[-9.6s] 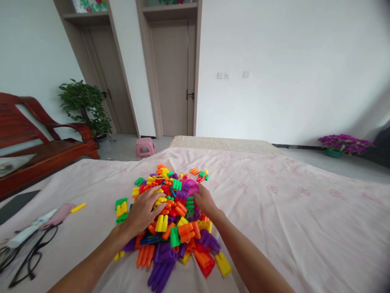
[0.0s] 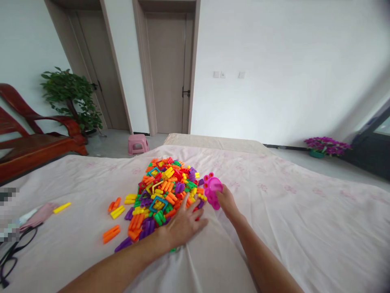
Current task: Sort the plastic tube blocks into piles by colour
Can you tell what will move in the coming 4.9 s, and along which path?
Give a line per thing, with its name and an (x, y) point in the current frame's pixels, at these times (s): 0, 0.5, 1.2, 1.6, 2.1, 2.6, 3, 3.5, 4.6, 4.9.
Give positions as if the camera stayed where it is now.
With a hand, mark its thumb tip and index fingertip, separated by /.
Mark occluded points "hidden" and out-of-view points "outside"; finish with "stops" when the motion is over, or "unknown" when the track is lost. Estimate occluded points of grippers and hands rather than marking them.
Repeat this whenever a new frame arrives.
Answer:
pink crab-shaped plastic plate: hidden (206, 184) (93, 194) (82, 207) stops
left hand: (202, 227)/(208, 223) (184, 189)/(185, 179) (84, 203)/(85, 195) (145, 243)/(145, 213) (137, 175)/(139, 170) (171, 162)/(171, 163) (170, 167)/(174, 169) (175, 230)/(184, 218) (130, 187)/(132, 187) (130, 187)/(131, 187)

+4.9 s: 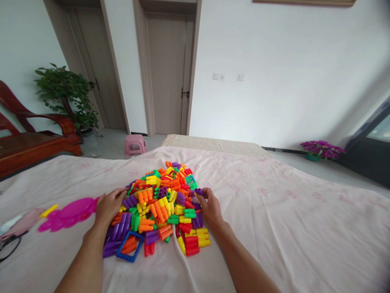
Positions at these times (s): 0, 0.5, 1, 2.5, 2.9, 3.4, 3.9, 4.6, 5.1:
left hand: (125, 191)/(127, 190) (126, 190)/(128, 190) (126, 190)/(128, 190) (126, 191)/(128, 191) (126, 191)/(127, 191) (126, 191)/(128, 190) (145, 182)/(146, 180) (169, 188)/(170, 186) (120, 188)/(114, 187)
right hand: (199, 195)/(199, 193) (203, 191)/(201, 192) (200, 191)/(200, 193) (202, 190)/(201, 193) (201, 192)/(195, 188) (192, 194)/(189, 194) (199, 188)/(194, 189) (197, 190)/(191, 188) (196, 185)/(195, 179)

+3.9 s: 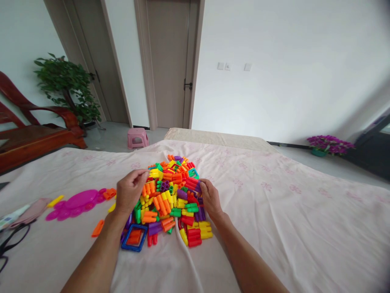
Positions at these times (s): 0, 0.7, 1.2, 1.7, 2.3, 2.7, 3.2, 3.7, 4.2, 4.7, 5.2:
teal square frame tile: (193, 173) (193, 173) (193, 173) (192, 174) (194, 176) (194, 182) (195, 181) (196, 185) (200, 183) (193, 184) hidden
orange tube block: (110, 194) (110, 194) hidden hidden (121, 184) (126, 183) (121, 183) (120, 184) hidden hidden hidden
blue square frame tile: (135, 237) (135, 237) (135, 237) (135, 237) (135, 237) (135, 237) (135, 237) (135, 237) (135, 237) (135, 237) (145, 244)
left hand: (147, 176)/(149, 174) (172, 181)/(173, 180) (123, 181)/(117, 179) unknown
right hand: (202, 182)/(198, 183) (200, 185)/(195, 182) (199, 179)/(198, 173) (197, 182)/(192, 179) (201, 185)/(197, 179) (200, 188)/(194, 185) (201, 190)/(196, 188) (202, 194)/(196, 192) (204, 185)/(200, 181) (194, 189)/(193, 179) (184, 195)/(187, 177)

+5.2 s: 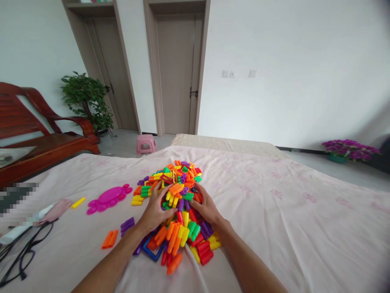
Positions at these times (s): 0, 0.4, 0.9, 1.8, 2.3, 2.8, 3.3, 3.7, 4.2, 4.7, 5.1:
blue square frame tile: (154, 246) (153, 245) (153, 245) (144, 246) (144, 241) hidden hidden hidden hidden hidden hidden
left hand: (174, 206)/(171, 185) (175, 172)/(178, 170) (181, 170)/(179, 171) (183, 275)/(196, 244) (163, 198)/(167, 190) (194, 200)/(197, 192) (193, 196)/(194, 197) (182, 198)/(185, 190) (193, 229)/(200, 217) (192, 214)/(197, 207) (197, 220)/(193, 206)
right hand: (191, 200)/(193, 182) (204, 189)/(201, 179) (206, 188)/(204, 181) (206, 190)/(203, 182) (207, 190)/(205, 188) (208, 189)/(210, 184) (207, 187)/(204, 184) (209, 188)/(204, 185) (215, 201)/(210, 196) (200, 216)/(197, 206) (196, 219)/(199, 211)

